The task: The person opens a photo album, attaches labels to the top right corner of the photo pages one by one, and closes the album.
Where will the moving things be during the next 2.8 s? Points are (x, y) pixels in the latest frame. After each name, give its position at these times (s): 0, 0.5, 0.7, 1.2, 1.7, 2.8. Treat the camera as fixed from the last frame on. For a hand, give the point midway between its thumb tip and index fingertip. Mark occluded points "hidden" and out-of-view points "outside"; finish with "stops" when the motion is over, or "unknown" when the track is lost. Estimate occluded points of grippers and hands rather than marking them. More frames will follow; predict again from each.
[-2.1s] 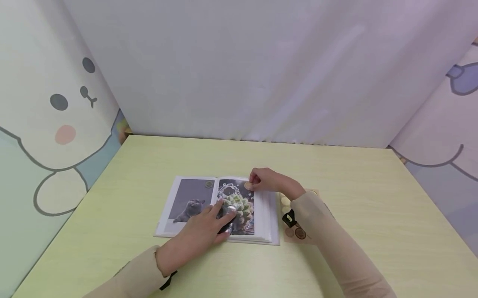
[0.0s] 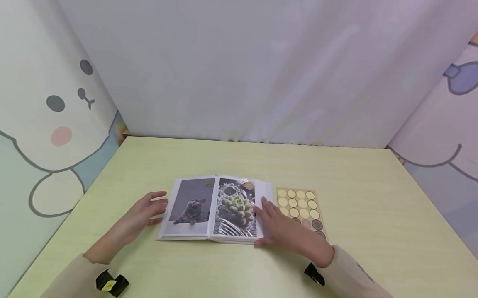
white photo album: (215, 210) (215, 210) (215, 210) (214, 208) (215, 206) (240, 209)
left hand: (163, 201) (164, 198) (163, 197) (158, 192) (173, 195) (228, 239)

